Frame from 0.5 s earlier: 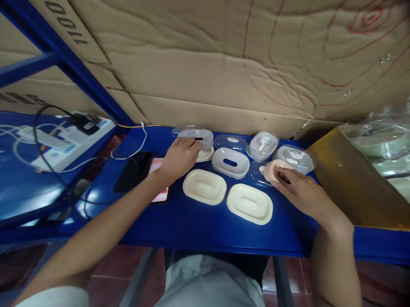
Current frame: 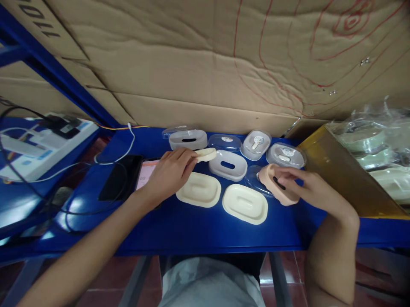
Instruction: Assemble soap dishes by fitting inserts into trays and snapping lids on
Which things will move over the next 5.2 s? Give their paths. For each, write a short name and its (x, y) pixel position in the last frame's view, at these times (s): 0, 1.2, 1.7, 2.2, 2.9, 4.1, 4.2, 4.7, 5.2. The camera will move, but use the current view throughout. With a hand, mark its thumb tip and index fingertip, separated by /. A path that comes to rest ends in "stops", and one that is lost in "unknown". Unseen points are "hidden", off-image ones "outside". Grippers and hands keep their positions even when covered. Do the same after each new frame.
cream oval tray: (202, 154) (205, 163) stops
cream oval tray: hidden hidden hidden hidden hidden hidden (261, 154) (256, 163) (254, 169)
gray slotted soap dish insert: (256, 146) (256, 146) (256, 146) (256, 146) (256, 146) (261, 145) (261, 148) (254, 155) (254, 159)
gray slotted soap dish insert: (286, 157) (286, 157) (286, 157) (286, 157) (276, 153) (279, 160) (282, 167) stops
clear lid with sticker: (287, 153) (283, 149) (284, 153) (283, 151) (281, 145) stops
cream oval tray: hidden hidden hidden hidden hidden (272, 163) (274, 172) stops
left hand: (196, 160)/(198, 159) (205, 180)/(211, 175) (205, 182)/(211, 178) (205, 183)/(212, 178) (205, 183)/(213, 177) (263, 145)/(259, 136) (262, 141)/(258, 140) (250, 132)/(250, 144) (256, 155)/(252, 149)
right hand: (280, 178)/(274, 171) (286, 158)/(285, 146) (281, 156)/(281, 149) (284, 161)/(279, 161) (279, 166)/(274, 158) (273, 162)/(273, 146) (269, 164)/(274, 141) (267, 164)/(266, 152) (268, 167)/(261, 159)

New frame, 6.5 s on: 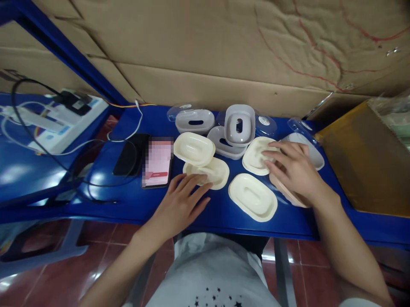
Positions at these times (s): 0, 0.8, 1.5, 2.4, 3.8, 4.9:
pink slotted soap dish insert: (288, 187) (288, 187) (247, 209) (245, 210) (245, 212) (246, 206)
cream oval tray: (207, 173) (195, 187) stops
cream oval tray: (253, 197) (256, 206) (248, 208) (248, 209) hidden hidden
gray slotted soap dish insert: (305, 150) (305, 150) (305, 150) (305, 150) (305, 163) (310, 169)
clear lid with sticker: (272, 168) (272, 168) (272, 168) (271, 212) (245, 211) (246, 205)
cream oval tray: (293, 156) (293, 156) (293, 156) (293, 156) (292, 166) (298, 175)
left hand: (206, 196)/(212, 185) (229, 227)/(240, 214) (228, 219)/(236, 206) (230, 222)/(235, 205) (232, 224)/(234, 207) (236, 219)/(236, 203)
right hand: (267, 162)/(262, 155) (286, 209)/(288, 195) (260, 232)/(248, 220) (272, 233)/(276, 206) (299, 179)/(309, 165) (261, 225)/(254, 186)

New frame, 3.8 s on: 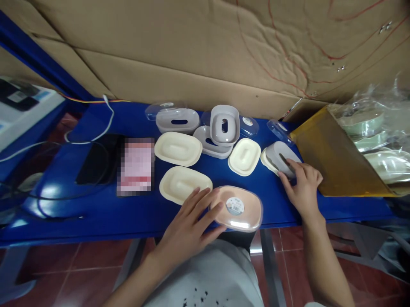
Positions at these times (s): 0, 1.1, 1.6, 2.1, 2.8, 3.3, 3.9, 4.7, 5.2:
pink slotted soap dish insert: (236, 208) (237, 202) (238, 203) (242, 198) (199, 170) (113, 111) (144, 112) stops
cream oval tray: (185, 187) (185, 187) (185, 187) (185, 187) (185, 187) (185, 187) (185, 187) (203, 207) (211, 208)
gray slotted soap dish insert: (211, 142) (211, 142) (211, 142) (211, 142) (211, 142) (211, 142) (211, 142) (221, 153) (214, 198)
gray slotted soap dish insert: (225, 125) (225, 125) (225, 125) (225, 125) (225, 125) (225, 125) (226, 128) (222, 147) (222, 147)
clear lid with sticker: (236, 207) (236, 201) (238, 200) (243, 192) (199, 165) (112, 105) (141, 106) stops
cream oval tray: (274, 163) (280, 171) stops
left hand: (222, 223)/(224, 205) (226, 217)/(226, 202) (226, 218)/(227, 199) (228, 213)/(237, 183) (187, 186)/(191, 155) (120, 122)/(106, 96) (147, 124)/(136, 92) (202, 219)/(207, 203) (203, 216)/(200, 186)
right hand: (280, 174)/(287, 161) (250, 219)/(242, 183) (242, 223)/(237, 190) (248, 217)/(244, 180) (216, 208)/(218, 151) (214, 178)/(206, 147) (229, 165)/(222, 148) (227, 166)/(225, 160) (228, 219)/(222, 211)

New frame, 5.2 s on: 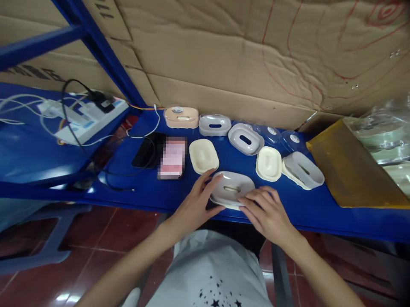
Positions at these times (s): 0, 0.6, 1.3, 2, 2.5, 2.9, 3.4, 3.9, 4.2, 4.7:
cream oval tray: (204, 157) (204, 157) (204, 157) (204, 157) (204, 157) (204, 157) (204, 157) (204, 157) (204, 157) (215, 160)
gray slotted soap dish insert: (231, 189) (230, 192) (232, 190) (231, 189) (229, 191) (229, 192) (228, 193) (227, 192) (222, 195) (200, 200)
clear lid with sticker: (270, 135) (270, 135) (266, 151) (232, 186) (230, 189) (229, 190) (228, 192) (227, 189) (222, 192) (201, 198)
left hand: (221, 204)/(222, 175) (219, 206)/(225, 186) (219, 204)/(221, 178) (221, 203)/(223, 174) (217, 206)/(220, 178) (218, 209)/(221, 180) (218, 209)/(221, 181) (219, 207)/(219, 179) (213, 212)/(212, 185) (191, 216)/(185, 192)
right hand: (243, 207)/(238, 200) (263, 184)/(258, 174) (265, 165)/(269, 145) (239, 206)/(232, 188) (237, 211)/(223, 201) (236, 213)/(221, 203) (231, 214)/(219, 200) (225, 212)/(217, 191) (232, 203)/(222, 180) (224, 182)/(217, 174)

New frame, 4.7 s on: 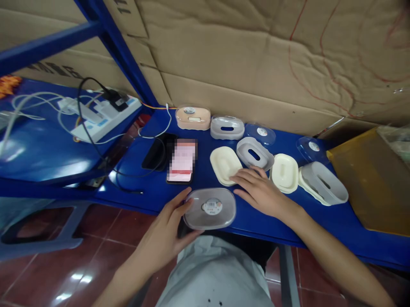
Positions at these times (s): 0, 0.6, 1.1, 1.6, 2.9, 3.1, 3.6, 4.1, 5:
cream oval tray: (226, 165) (260, 194) (245, 196) (243, 197) (241, 198) (240, 197) (242, 197) hidden hidden
gray slotted soap dish insert: (209, 209) (219, 160) (216, 156) stops
gray slotted soap dish insert: (254, 154) (254, 154) (257, 151) (257, 164) (241, 197) (239, 197) (242, 198) (242, 195) (240, 191)
clear lid with sticker: (261, 134) (261, 134) (261, 134) (261, 134) (261, 134) (261, 134) (262, 134) (244, 190) (241, 190)
clear lid with sticker: (210, 207) (221, 157) (217, 153) stops
left hand: (199, 227)/(194, 200) (216, 174)/(216, 154) (230, 204)/(235, 196) (232, 209)/(231, 208) (230, 212)/(236, 197) (229, 211)/(234, 200) (228, 210)/(234, 198) (226, 207)/(234, 192) (227, 207)/(235, 198)
right hand: (235, 191)/(227, 181) (270, 220)/(269, 212) (267, 168)/(262, 161) (284, 161)/(278, 156) (256, 217)/(251, 203) (257, 218)/(253, 203) (257, 144)/(257, 129) (257, 208)/(253, 184) (247, 210)/(241, 189)

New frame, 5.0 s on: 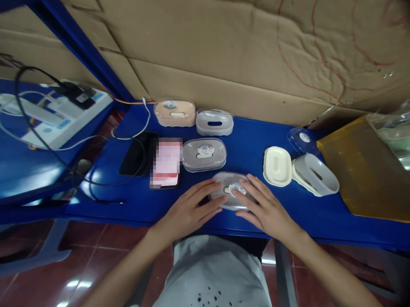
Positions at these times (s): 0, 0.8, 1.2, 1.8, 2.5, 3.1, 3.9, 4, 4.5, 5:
cream oval tray: (277, 166) (277, 166) (283, 164) (247, 184) (238, 183) (240, 181) (240, 181) (240, 179) hidden hidden
gray slotted soap dish insert: (204, 155) (237, 153) (248, 145) stops
gray slotted soap dish insert: (232, 191) (258, 127) stops
gray slotted soap dish insert: (316, 174) (316, 174) (316, 174) (316, 173) (263, 179) (241, 189) stops
clear lid with sticker: (233, 189) (260, 123) stops
clear lid with sticker: (205, 152) (238, 149) (249, 142) stops
clear lid with sticker: (302, 141) (302, 141) (302, 141) (302, 141) (302, 141) (302, 141) (264, 170) (257, 176) (242, 184) (242, 183)
left hand: (218, 210)/(226, 200) (227, 167)/(236, 158) (241, 166)/(249, 150) (232, 194)/(237, 187) (233, 207)/(241, 171) (228, 199)/(228, 191) (229, 201)/(240, 187) (230, 201)/(239, 185) (230, 198)/(236, 184) (231, 197)/(238, 188)
right hand: (239, 210)/(232, 190) (280, 142)/(277, 126) (272, 170)/(273, 172) (305, 178)/(307, 157) (261, 191)/(255, 167) (262, 180)/(255, 159) unknown

